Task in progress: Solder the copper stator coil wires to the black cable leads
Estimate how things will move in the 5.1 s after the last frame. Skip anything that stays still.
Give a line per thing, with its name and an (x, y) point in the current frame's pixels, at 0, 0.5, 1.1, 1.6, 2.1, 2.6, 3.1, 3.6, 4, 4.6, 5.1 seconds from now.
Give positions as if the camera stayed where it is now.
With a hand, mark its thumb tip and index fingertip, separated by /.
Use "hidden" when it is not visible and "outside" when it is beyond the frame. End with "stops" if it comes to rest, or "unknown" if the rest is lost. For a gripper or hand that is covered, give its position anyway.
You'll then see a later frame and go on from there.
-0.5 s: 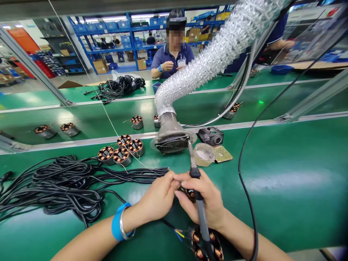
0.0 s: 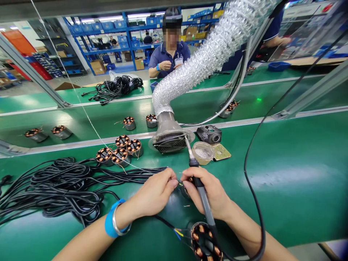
soldering iron: (203, 197) (202, 193) (251, 188) (246, 189) (240, 208) (241, 206) (222, 199) (210, 201) (209, 202) (208, 198) (232, 206)
copper coil stator: (188, 190) (188, 190) (188, 190) (188, 190) (188, 190) (188, 190) (194, 182) (190, 186) (191, 187) (191, 186) (200, 187)
black power cable: (133, 199) (138, 193) (143, 193) (143, 193) (144, 194) (144, 194) (144, 193) (145, 195) (143, 196) (145, 201) (149, 208)
thin silver solder wire: (95, 130) (115, 123) (121, 131) (122, 133) (122, 131) (123, 131) (122, 131) (122, 131) (122, 127) stops
left hand: (176, 181)/(174, 187) (177, 171)/(173, 178) (176, 171)/(173, 177) (176, 170)/(174, 177) (177, 171)/(174, 178) (177, 171)/(174, 178) (179, 172)/(175, 180) (180, 178)/(177, 186) (182, 178)/(176, 186) (181, 176)/(174, 184) (182, 176)/(177, 185)
right hand: (188, 181)/(184, 174) (190, 175)/(184, 170) (213, 177)/(209, 173) (208, 179)/(205, 174) (207, 192)/(200, 183) (209, 191)/(204, 181) (201, 178)/(196, 167) (191, 181)/(186, 181) (191, 183)/(183, 181) (192, 179)/(186, 179) (208, 182)/(203, 171)

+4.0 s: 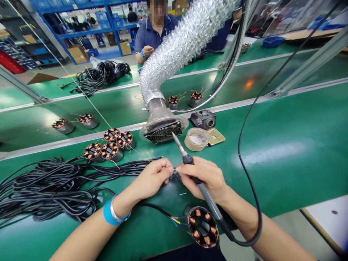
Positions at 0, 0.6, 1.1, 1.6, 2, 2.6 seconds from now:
soldering iron: (204, 190) (203, 185) (228, 191) (261, 180) (257, 185) (265, 212)
copper coil stator: (185, 177) (185, 175) (194, 175) stops
black power cable: (136, 191) (139, 196) (143, 202) stops
right hand: (185, 172)/(177, 172) (187, 168)/(180, 169) (202, 169)/(197, 159) (218, 174)/(214, 168) (217, 179)/(211, 173) (221, 194)/(215, 186)

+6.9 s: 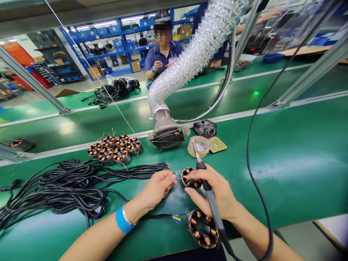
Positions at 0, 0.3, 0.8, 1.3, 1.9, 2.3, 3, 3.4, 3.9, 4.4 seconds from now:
soldering iron: (210, 196) (209, 197) (209, 195) (261, 209) (252, 206) (250, 219) (249, 226) (248, 225) (231, 182) (206, 193)
thin silver solder wire: (122, 116) (125, 119) (127, 123) (129, 127) (129, 128) (129, 128) (129, 129) (129, 129) (130, 129) (125, 127)
right hand: (189, 188)/(189, 181) (189, 184)/(188, 181) (190, 180)/(188, 175) (220, 192)/(212, 183) (214, 191)/(209, 187) (213, 198)/(206, 193) (214, 206)/(206, 196) (214, 205)/(207, 196) (213, 166)/(213, 157) (190, 181)/(187, 177)

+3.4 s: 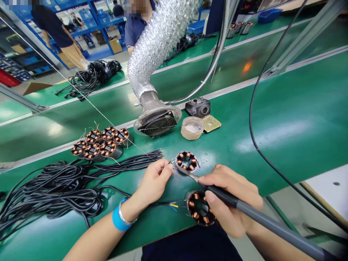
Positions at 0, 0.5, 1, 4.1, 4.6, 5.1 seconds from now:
soldering iron: (249, 210) (227, 161) (201, 178) hidden hidden hidden
black power cable: (139, 193) (136, 194) (136, 190) (139, 208) (78, 173) outside
black power cable: (155, 204) (155, 204) (155, 204) (153, 204) (91, 190) outside
thin silver solder wire: (108, 120) (109, 121) (101, 119) (63, 135) hidden hidden
left hand: (172, 164)/(169, 175) (173, 165)/(170, 176) (174, 167)/(169, 170) (65, 220)/(76, 209) unknown
right hand: (211, 191)/(202, 184) (208, 147)/(207, 138) (184, 168)/(180, 164) unknown

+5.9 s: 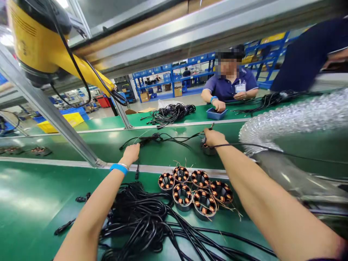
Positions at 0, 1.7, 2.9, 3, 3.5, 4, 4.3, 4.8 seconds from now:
copper coil stator: (207, 139) (318, 185) stops
copper coil stator: (209, 148) (293, 188) stops
black power cable: (171, 137) (247, 204) stops
black power cable: (171, 141) (227, 184) stops
copper coil stator: hidden (155, 162) outside stops
thin silver solder wire: hidden hidden (246, 184) (279, 188) (286, 183) (243, 172) (230, 160) (344, 212)
left hand: (141, 154)/(140, 149) (152, 176)/(154, 168) outside unknown

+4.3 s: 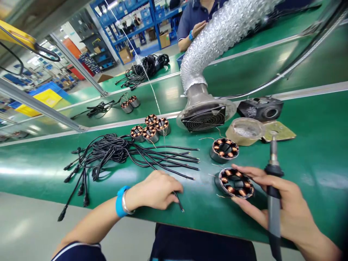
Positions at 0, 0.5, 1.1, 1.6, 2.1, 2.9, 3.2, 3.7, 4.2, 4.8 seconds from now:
soldering iron: (274, 210) (268, 203) (272, 197) (287, 209) (252, 207) (232, 205) (224, 205) (228, 188) (240, 184) (345, 222)
copper coil stator: (235, 184) (232, 182) (236, 184) (238, 183) (228, 184) stops
black power cable: (171, 190) (169, 171) (58, 107) (187, 173) (188, 178) (182, 173) (180, 173) (178, 170) (181, 164) (185, 163)
thin silver solder wire: (155, 98) (181, 107) (134, 84) (184, 119) (183, 113) (168, 103) (169, 104) (166, 104) (159, 104) (167, 106)
left hand: (183, 201)/(183, 196) (177, 173)/(173, 174) (65, 102)/(82, 106) (200, 171)/(191, 171) (204, 167)/(205, 177) (198, 161)/(198, 174) (201, 158)/(196, 169) (205, 167)/(199, 174) (208, 165)/(199, 171) (208, 160)/(202, 165)
right hand: (238, 195)/(250, 180) (238, 194)/(252, 179) (236, 193)/(247, 174) (242, 190)/(256, 173) (218, 181)/(224, 176) (210, 174)/(217, 175) (209, 175)/(211, 175) (215, 166)/(205, 165) (219, 164)/(213, 160) (275, 188)/(268, 175)

